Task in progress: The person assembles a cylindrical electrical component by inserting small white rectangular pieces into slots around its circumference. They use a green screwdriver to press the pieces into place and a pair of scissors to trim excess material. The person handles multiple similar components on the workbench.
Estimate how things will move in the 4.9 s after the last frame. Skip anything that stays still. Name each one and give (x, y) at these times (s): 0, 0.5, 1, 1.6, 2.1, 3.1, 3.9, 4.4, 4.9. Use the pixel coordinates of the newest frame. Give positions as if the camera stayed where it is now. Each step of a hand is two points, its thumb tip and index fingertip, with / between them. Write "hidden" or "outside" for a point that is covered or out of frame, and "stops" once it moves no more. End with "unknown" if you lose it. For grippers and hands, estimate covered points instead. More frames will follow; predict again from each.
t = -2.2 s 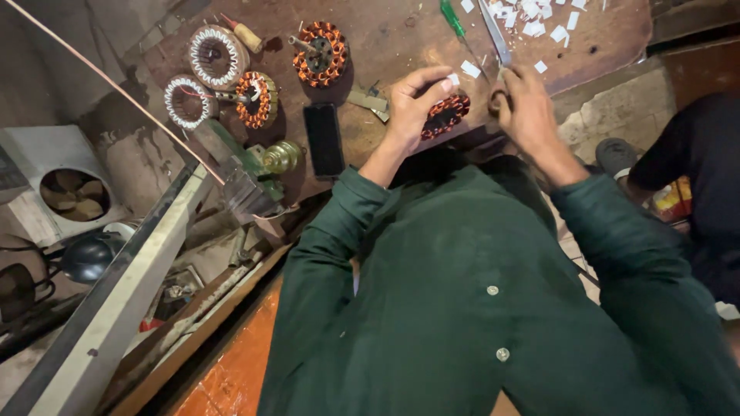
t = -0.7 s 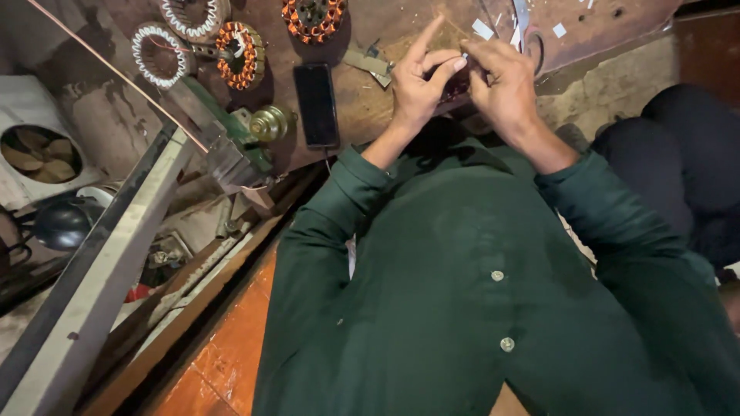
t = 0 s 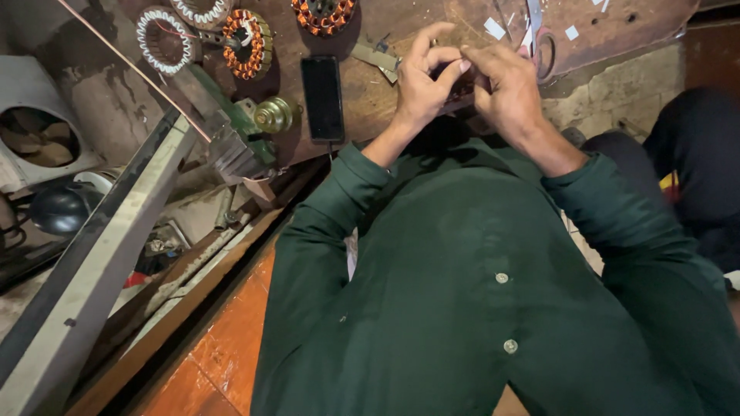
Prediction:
copper-wound stator with metal shaft: (459, 79) (449, 77) (448, 75) (452, 75) (453, 75) (452, 77) (450, 96) (452, 113) (457, 104)
left hand: (466, 63)/(451, 22) (450, 86)/(453, 52) (455, 86)/(452, 60) (458, 75)/(457, 57) (458, 75)/(457, 55) (458, 75)/(458, 55) (455, 106)/(458, 82) (456, 126)/(451, 103) (458, 122)/(463, 101)
right hand: (480, 76)/(466, 46) (477, 79)/(478, 75) (475, 76)/(471, 67) (478, 80)/(470, 76) (483, 78)/(477, 71) (480, 81)/(473, 74) (467, 100)/(471, 70) (466, 122)/(468, 98) (471, 118)/(472, 90)

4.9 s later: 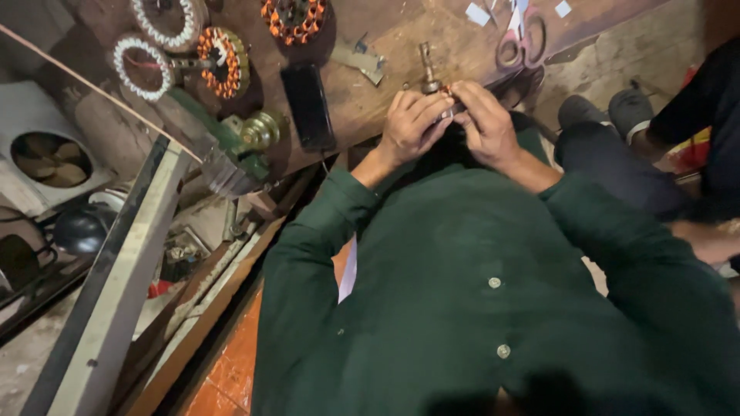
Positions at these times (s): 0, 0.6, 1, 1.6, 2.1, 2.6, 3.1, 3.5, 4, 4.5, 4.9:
copper-wound stator with metal shaft: (444, 104) (429, 87) (415, 82) (428, 81) (419, 81) (534, 98) (557, 154) (528, 162) (518, 155) stops
green screwdriver: hidden outside outside outside outside (738, 69) outside outside (699, 282) (653, 200) (730, 262)
left hand: (448, 120)/(450, 100) (429, 85)/(425, 72) (415, 72)/(414, 54) (417, 72)/(419, 54) (422, 74)/(410, 67) (534, 130)/(516, 102) (545, 179)/(539, 164) (514, 182)/(512, 173) (512, 180)/(506, 163) (521, 182)/(505, 161) (521, 180)/(504, 159)
right hand: (462, 115)/(459, 87) (450, 74)/(445, 54) (425, 70)/(422, 52) (446, 30)/(449, 15) outside (634, 103)/(681, 63) (658, 196)/(693, 180) (617, 194)/(642, 189) (585, 225)/(646, 233) (555, 187)/(595, 195) (600, 206)/(668, 212)

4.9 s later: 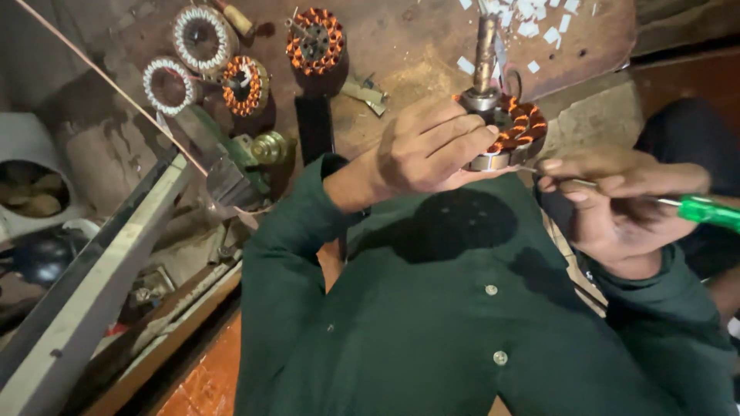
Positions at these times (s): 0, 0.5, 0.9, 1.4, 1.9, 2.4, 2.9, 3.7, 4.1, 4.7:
copper-wound stator with metal shaft: (499, 131) (501, 129) (492, 115) (491, 119) (431, 101) (419, 100) (416, 103) (429, 101) stops
green screwdriver: (680, 205) (624, 195) (635, 183) (578, 232) (477, 63) (476, 57) (476, 57) (500, 30) (468, 48) (466, 74)
left hand: (505, 161)/(493, 128) (505, 156)/(491, 118) (504, 150)/(483, 111) (490, 151)/(480, 111) (445, 96)/(427, 91) (432, 93)/(419, 75) (426, 97)/(414, 77) (435, 100)/(428, 78) (430, 100)/(427, 80) (437, 98)/(432, 74)
right hand: (572, 172)/(626, 167) (545, 176)/(568, 173) (559, 159)/(571, 159) (530, 188)/(547, 187) (485, 83)/(483, 75) (430, 95)/(431, 68) (428, 87)/(428, 72) (467, 57)/(472, 46) (441, 77)/(449, 73) (447, 84)/(452, 81)

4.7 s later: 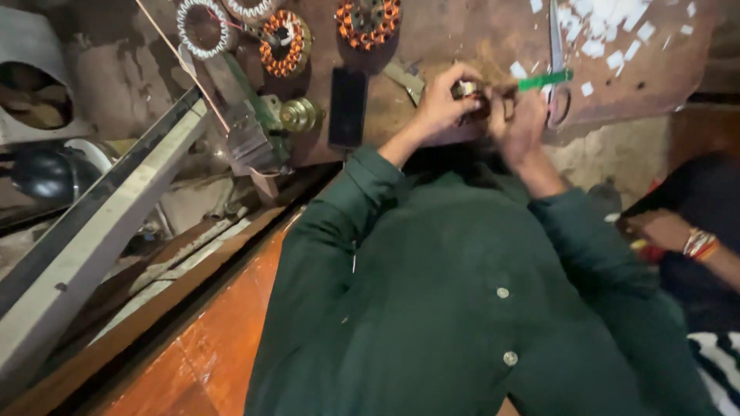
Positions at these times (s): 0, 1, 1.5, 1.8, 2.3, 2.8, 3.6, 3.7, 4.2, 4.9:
copper-wound stator with metal shaft: (471, 98) (469, 104) (462, 103) (458, 104) (455, 106) (460, 103) (480, 106) stops
pink-handled scissors: (556, 65) (556, 65) (556, 65) (556, 65) (556, 65) (556, 65) (559, 51) (555, 61) (554, 71) (504, 90)
green screwdriver: (520, 84) (532, 70) (497, 56) stops
left hand: (481, 101)/(482, 75) (474, 105)/(482, 83) (467, 104)/(471, 79) (455, 105)/(454, 81) (451, 103)/(450, 82) (457, 105)/(457, 82) (500, 76)/(503, 56) (494, 69)/(499, 53) (492, 65)/(496, 50) (492, 70)/(497, 58)
right hand: (496, 90)/(503, 88) (493, 89)/(499, 90) (499, 82)/(505, 75) (588, 49)/(596, 33) (617, 31)/(628, 17) (610, 33)/(619, 13) (531, 100)/(548, 71) (535, 102)/(562, 68) (536, 111)/(555, 68) (490, 140)/(510, 83)

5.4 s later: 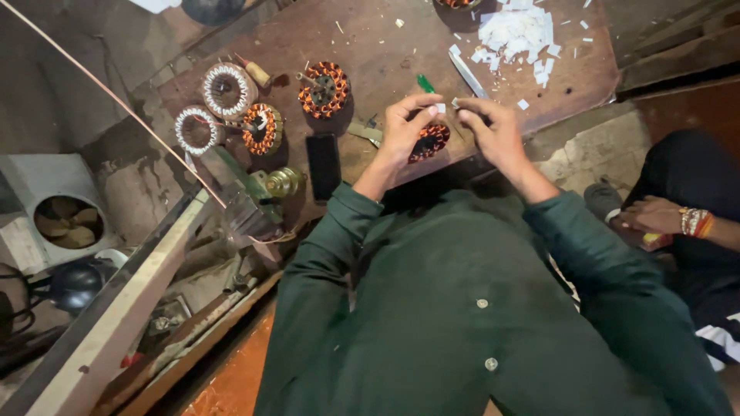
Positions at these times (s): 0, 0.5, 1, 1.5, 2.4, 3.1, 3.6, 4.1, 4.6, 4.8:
copper-wound stator with metal shaft: (428, 141) (428, 141) (428, 141) (417, 139) (419, 139) (422, 136) (422, 154) (425, 163) (424, 148) (425, 145)
small white rectangular piece: (439, 109) (441, 109) (442, 110) (437, 128) (426, 129) hidden hidden hidden hidden hidden
left hand: (435, 110)/(440, 99) (436, 112)/(437, 102) (439, 111)/(428, 86) (420, 140)/(413, 117) (421, 134)/(423, 123) (428, 132)/(423, 119) (427, 161)/(424, 143) (429, 176)/(424, 157) (426, 159)/(422, 140) (427, 142)/(419, 125)
right hand: (465, 118)/(464, 104) (448, 109)/(443, 104) (450, 113)/(445, 101) (446, 129)/(444, 120) (436, 131)/(432, 125) (437, 134)/(430, 127) (439, 157)/(437, 132) (438, 171)/(436, 149) (451, 127)/(454, 118) (448, 117)/(452, 109)

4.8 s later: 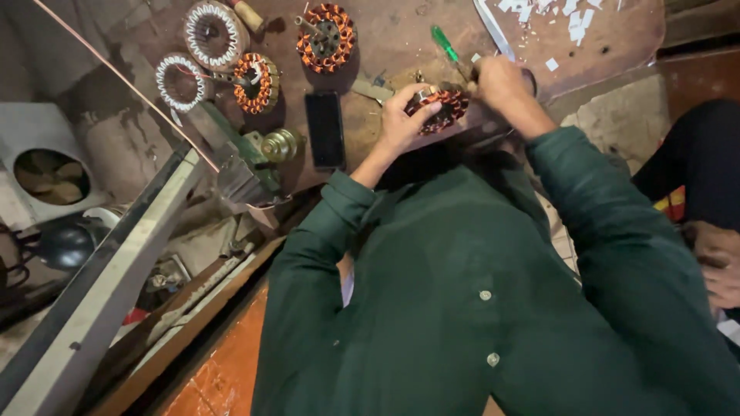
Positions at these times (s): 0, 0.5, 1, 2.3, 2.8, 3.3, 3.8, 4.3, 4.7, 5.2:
pink-handled scissors: (505, 49) (505, 49) (505, 49) (505, 49) (505, 49) (505, 49) (505, 49) (514, 56) (517, 54) (473, 90)
green screwdriver: (454, 58) (485, 49) (474, 66) (458, 46) stops
left hand: (442, 105)/(434, 84) (446, 102)/(442, 79) (450, 101)/(446, 74) (441, 108)/(441, 81) (441, 107)/(442, 81) (442, 106)/(443, 81) (470, 66)/(464, 44) (460, 55)/(464, 37) (466, 50)/(469, 35) (457, 64)/(460, 51)
right hand: (466, 75)/(472, 67) (458, 78)/(467, 65) (460, 86)/(465, 81) (494, 52)/(498, 38) outside unknown

